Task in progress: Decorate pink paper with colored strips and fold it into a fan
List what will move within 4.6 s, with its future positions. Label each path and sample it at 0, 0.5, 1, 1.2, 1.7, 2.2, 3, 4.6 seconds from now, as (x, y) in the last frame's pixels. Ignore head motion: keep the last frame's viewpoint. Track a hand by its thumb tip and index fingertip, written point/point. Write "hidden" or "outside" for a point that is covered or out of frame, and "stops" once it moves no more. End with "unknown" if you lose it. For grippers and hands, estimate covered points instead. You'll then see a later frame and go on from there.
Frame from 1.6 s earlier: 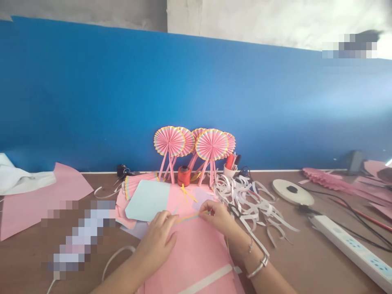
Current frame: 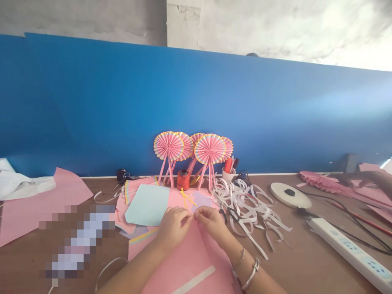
pink paper sheet with striped edge: (184, 258) (180, 234) (188, 230) (187, 240) (196, 252) (195, 258) (195, 256) (190, 234)
white tape backing strip: (195, 280) (202, 234) (205, 215) (200, 211) (196, 217) (188, 221) (198, 222) (263, 202)
left hand: (189, 217)/(192, 225) (167, 191)/(166, 195) (165, 193)/(163, 193) (171, 194)/(167, 186) (183, 212)/(174, 221) (187, 218)/(179, 229) (185, 218)/(186, 223) (166, 205)/(166, 211)
right hand: (197, 214)/(196, 219) (213, 199)/(212, 197) (200, 213)/(204, 218) (201, 219)/(207, 222) (201, 217)/(197, 215) (191, 222)/(191, 231) (191, 217)/(187, 220) (269, 195)/(263, 187)

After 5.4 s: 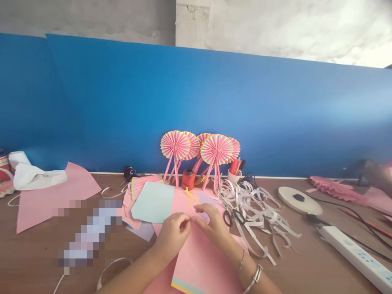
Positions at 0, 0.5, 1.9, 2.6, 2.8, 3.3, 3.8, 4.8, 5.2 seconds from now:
pink paper sheet with striped edge: (205, 263) (203, 256) (198, 265) (187, 261) stops
yellow paper strip: (193, 198) (193, 198) (193, 198) (190, 198) (183, 211) (175, 224) stops
left hand: (187, 221)/(190, 227) (183, 217)/(183, 219) (184, 256)/(189, 263) (183, 230)/(185, 235) (177, 209)/(177, 205) (165, 222)/(164, 228) (168, 223)/(167, 229) (168, 224)/(167, 229) (167, 228)/(167, 231)
right hand: (193, 217)/(193, 211) (207, 217)/(203, 221) (206, 204)/(205, 210) (194, 201)/(191, 202) (191, 211)/(189, 214) (186, 223)/(186, 229) (186, 223)/(185, 229) stops

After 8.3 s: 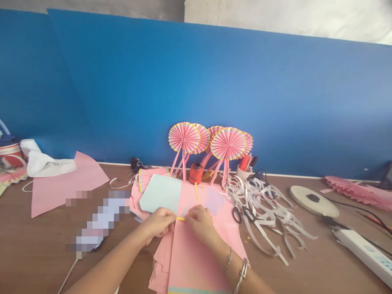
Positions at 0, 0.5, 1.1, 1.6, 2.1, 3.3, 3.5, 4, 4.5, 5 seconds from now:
right hand: (190, 218)/(190, 224) (190, 218)/(190, 224) (197, 220)/(202, 223) (198, 222)/(199, 223) stops

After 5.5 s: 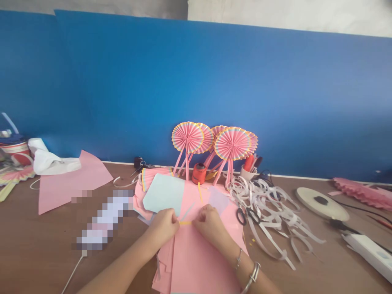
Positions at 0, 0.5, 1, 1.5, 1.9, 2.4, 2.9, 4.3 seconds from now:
pink paper sheet with striped edge: (203, 262) (203, 262) (203, 262) (213, 256) (212, 249) stops
yellow paper strip: (200, 193) (200, 193) (200, 193) (200, 193) (200, 193) (200, 193) (200, 188) (199, 208)
left hand: (171, 225)/(172, 225) (170, 224)/(171, 224) (172, 221)/(174, 220) (200, 247)/(206, 245) (205, 262)/(200, 255) (208, 259)/(199, 256) (203, 259)/(202, 254) (195, 204)/(195, 208)
right hand: (201, 224)/(203, 226) (204, 222)/(204, 218) (211, 225)/(204, 217) (208, 222)/(201, 216) (218, 195)/(214, 196) (204, 197)/(202, 196) (204, 194)/(201, 192) (204, 207)/(204, 212)

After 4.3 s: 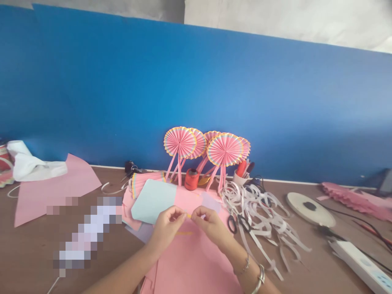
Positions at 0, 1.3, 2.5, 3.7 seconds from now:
yellow paper strip: (189, 217) (195, 234) (203, 234) (203, 235)
left hand: (184, 214)/(185, 217) (187, 241)/(188, 250) (185, 244)/(191, 243) (183, 246)/(190, 243)
right hand: (194, 217)/(194, 222) (203, 233)/(208, 234) (221, 235)/(223, 234) (221, 235)/(223, 235)

